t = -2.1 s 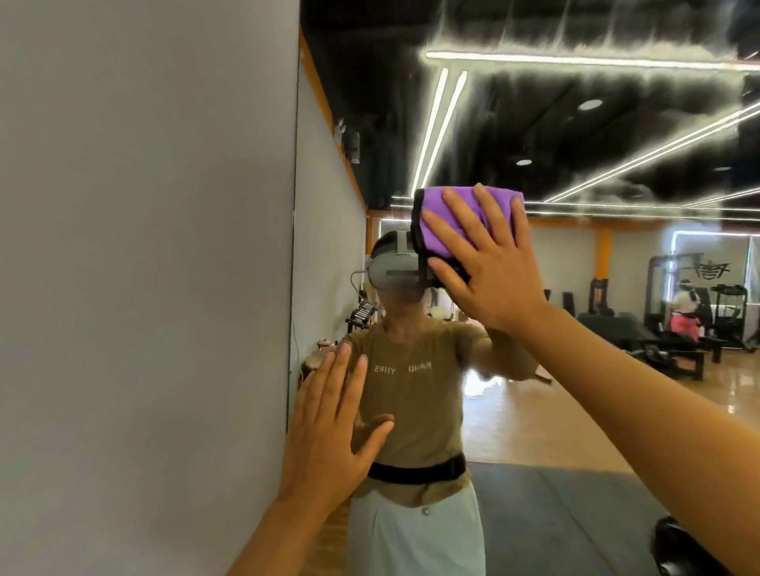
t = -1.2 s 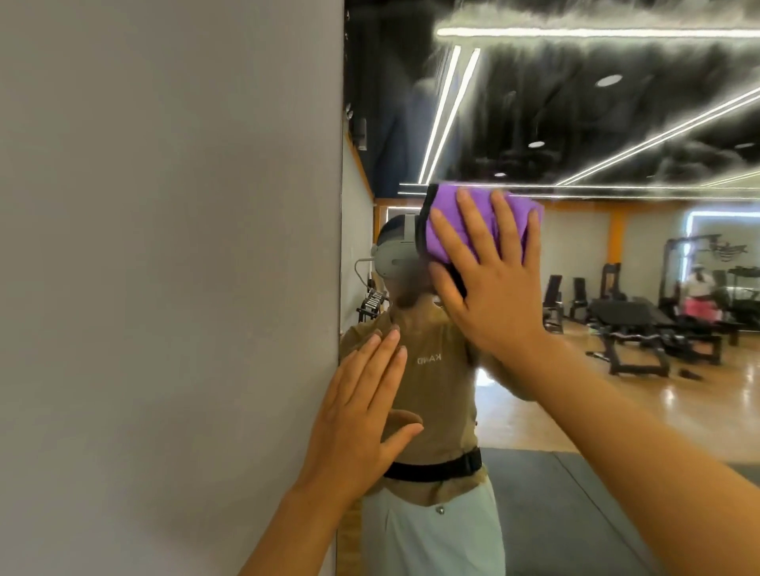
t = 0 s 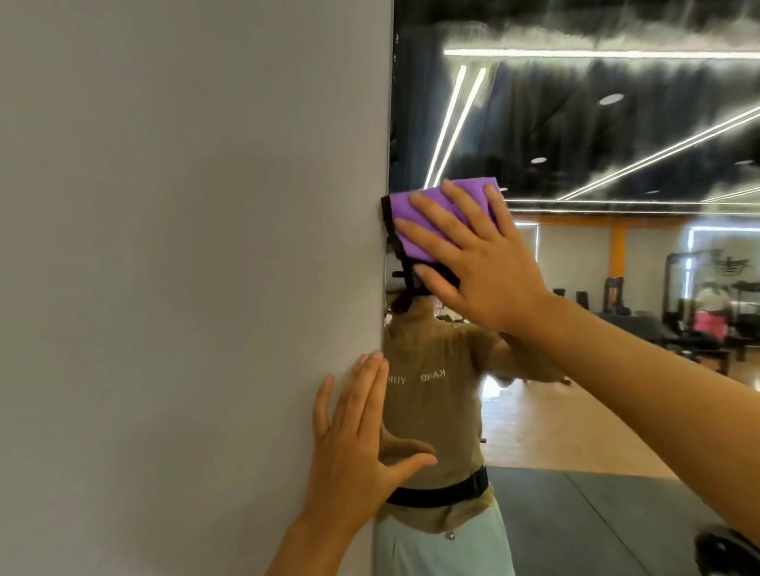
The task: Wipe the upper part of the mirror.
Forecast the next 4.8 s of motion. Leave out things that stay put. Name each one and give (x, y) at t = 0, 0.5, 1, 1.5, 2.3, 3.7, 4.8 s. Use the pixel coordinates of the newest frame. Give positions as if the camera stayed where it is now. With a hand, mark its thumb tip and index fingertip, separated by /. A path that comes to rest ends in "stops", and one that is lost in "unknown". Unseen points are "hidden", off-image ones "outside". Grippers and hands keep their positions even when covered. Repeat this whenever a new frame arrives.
purple cleaning cloth with black trim: (445, 226) (436, 419) (440, 423) (438, 449) (542, 338) (687, 363) (752, 462)
left hand: (440, 452)/(383, 359) (413, 458)/(367, 352) (373, 432)/(379, 364) (372, 419)/(383, 367) (400, 444)/(400, 393) (519, 471)/(499, 412) (636, 474)/(590, 410)
right hand: (418, 267)/(403, 218) (415, 457)/(392, 409) (405, 448)/(402, 399) (402, 470)/(404, 420) (493, 354)/(512, 307) (629, 386)/(643, 333) (704, 487)/(704, 431)

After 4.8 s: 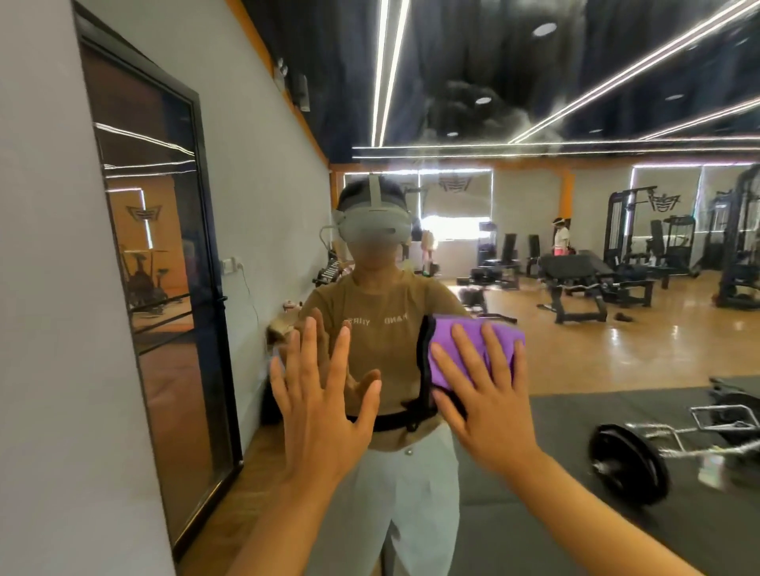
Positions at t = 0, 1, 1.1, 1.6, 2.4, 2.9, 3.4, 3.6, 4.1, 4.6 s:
purple cleaning cloth with black trim: (471, 357) (529, 374) (534, 313) (552, 281) (593, 281) (579, 411) (581, 396) (577, 486) (584, 423) (528, 516)
left hand: (373, 378)/(336, 327) (418, 367)/(402, 318) (416, 367)/(399, 319) (435, 368)/(404, 318) (448, 373)/(441, 327) (471, 435)/(446, 382) (476, 448)/(458, 403) (481, 466)/(457, 422) (490, 483)/(461, 429) (455, 495)/(439, 460)
right hand: (436, 383)/(440, 336) (495, 398)/(493, 349) (494, 338)/(499, 286) (510, 308)/(524, 256) (546, 305)/(567, 254) (541, 429)/(548, 381) (541, 414)/(553, 368) (540, 506)/(545, 462) (544, 445)/(554, 393) (499, 538)/(496, 496)

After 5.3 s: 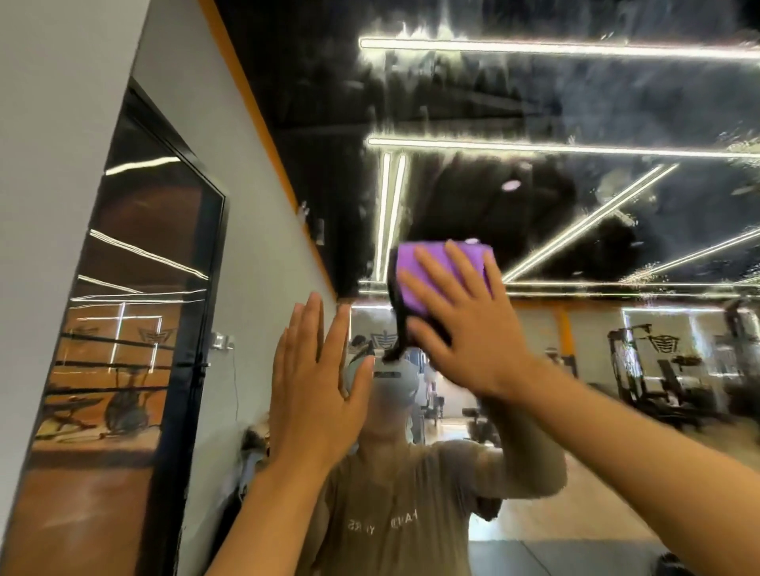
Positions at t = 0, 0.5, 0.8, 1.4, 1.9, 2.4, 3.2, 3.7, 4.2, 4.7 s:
purple cleaning cloth with black trim: (444, 285) (436, 257) (443, 280) (418, 365) (387, 326) (374, 286) (307, 384) (259, 416) (250, 230) (150, 438)
left hand: (370, 353)/(339, 293) (338, 385)/(299, 326) (337, 386)/(294, 328) (337, 379)/(295, 326) (311, 388)/(285, 330) (264, 396)/(237, 353) (195, 432)/(164, 366) (163, 452)/(120, 391) (125, 471)/(103, 407) (91, 490)/(43, 426)
right hand: (412, 319)/(405, 271) (412, 289)/(401, 245) (412, 313)/(407, 268) (405, 404)/(378, 359) (357, 361)/(348, 314) (344, 316)/(342, 272) (291, 425)/(272, 375) (229, 460)/(219, 401) (211, 259)/(224, 215) (112, 496)/(104, 435)

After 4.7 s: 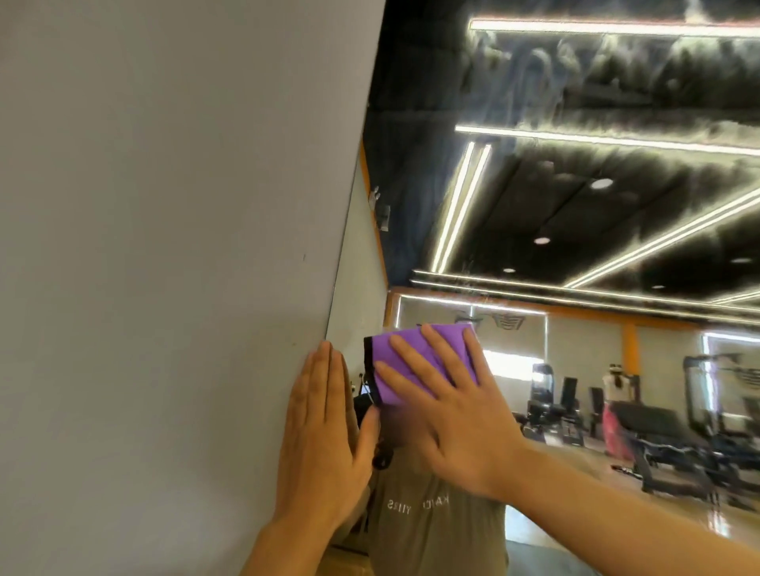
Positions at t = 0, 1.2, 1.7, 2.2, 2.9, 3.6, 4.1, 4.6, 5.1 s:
purple cleaning cloth with black trim: (423, 369) (434, 217) (374, 326) (391, 245) (418, 319) (400, 422) outside (513, 455) (573, 471)
left hand: (376, 405)/(332, 347) (360, 426)/(323, 361) (351, 428)/(320, 364) (345, 439)/(308, 368) (307, 472)/(301, 390) (305, 453)/(296, 387) (339, 468)/(314, 399) (398, 497)/(389, 435) (450, 516)/(420, 446)
right hand: (397, 413)/(381, 361) (396, 242)/(399, 201) (349, 373)/(333, 327) (354, 272)/(355, 233) (379, 347)/(380, 302) (369, 459)/(363, 399) outside/(380, 574) (465, 482)/(476, 421) (525, 493)/(530, 431)

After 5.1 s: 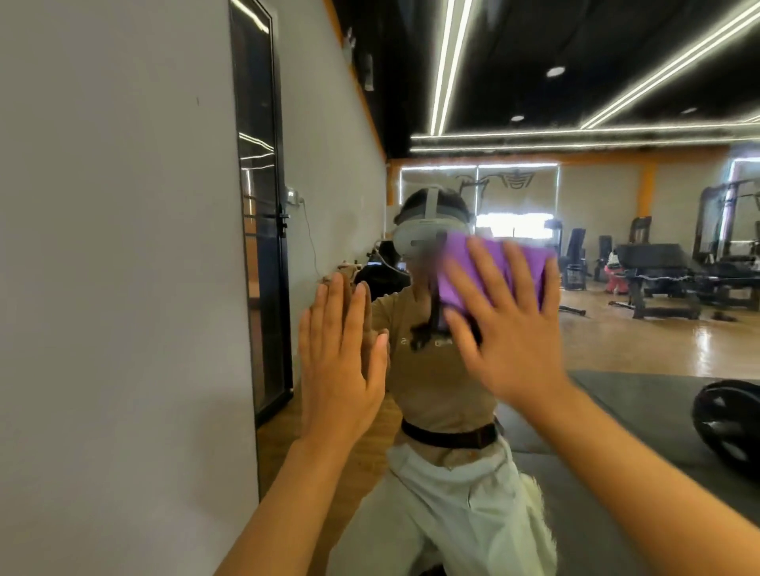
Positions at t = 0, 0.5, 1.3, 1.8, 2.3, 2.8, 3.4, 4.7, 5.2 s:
purple cleaning cloth with black trim: (492, 280) (532, 387) (647, 348) (725, 218) (745, 337) outside outside outside outside
left hand: (381, 332)/(351, 280) (432, 332)/(408, 280) (489, 333)/(472, 279) (551, 341)/(534, 284) (597, 345)/(573, 283) (676, 327)/(639, 264) (686, 326)/(650, 267) (689, 368)/(666, 306) (666, 417)/(653, 357)
right hand: (449, 305)/(455, 252) (493, 416)/(487, 366) (598, 373)/(601, 318) (673, 249)/(685, 191) (696, 362)/(696, 304) (734, 312)/(744, 256) outside outside (754, 449)/(748, 396)

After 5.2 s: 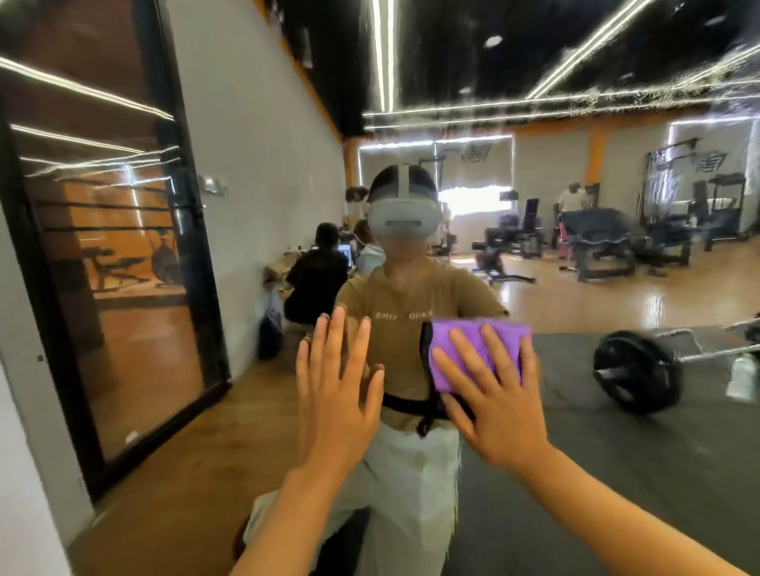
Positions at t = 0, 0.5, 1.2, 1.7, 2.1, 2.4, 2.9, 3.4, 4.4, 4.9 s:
purple cleaning cloth with black trim: (476, 361) (494, 285) (458, 352) (427, 449) (428, 302) (386, 418) (398, 271) (343, 412) (299, 270) (300, 386)
left hand: (375, 367)/(357, 316) (379, 397)/(359, 346) (374, 406)/(345, 355) (355, 408)/(326, 358) (320, 412)/(298, 365) (300, 413)/(278, 366) (279, 416)/(252, 369) (248, 436)/(215, 387) (204, 442)/(175, 397) (196, 448)/(171, 401)
right hand: (447, 387)/(441, 343) (454, 315)/(455, 265) (421, 381)/(416, 332) (405, 483)/(390, 440) (384, 323)/(395, 276) (376, 446)/(349, 417) (365, 292)/(369, 247) (346, 441)/(309, 414) (290, 295)/(274, 251) (296, 404)/(268, 382)

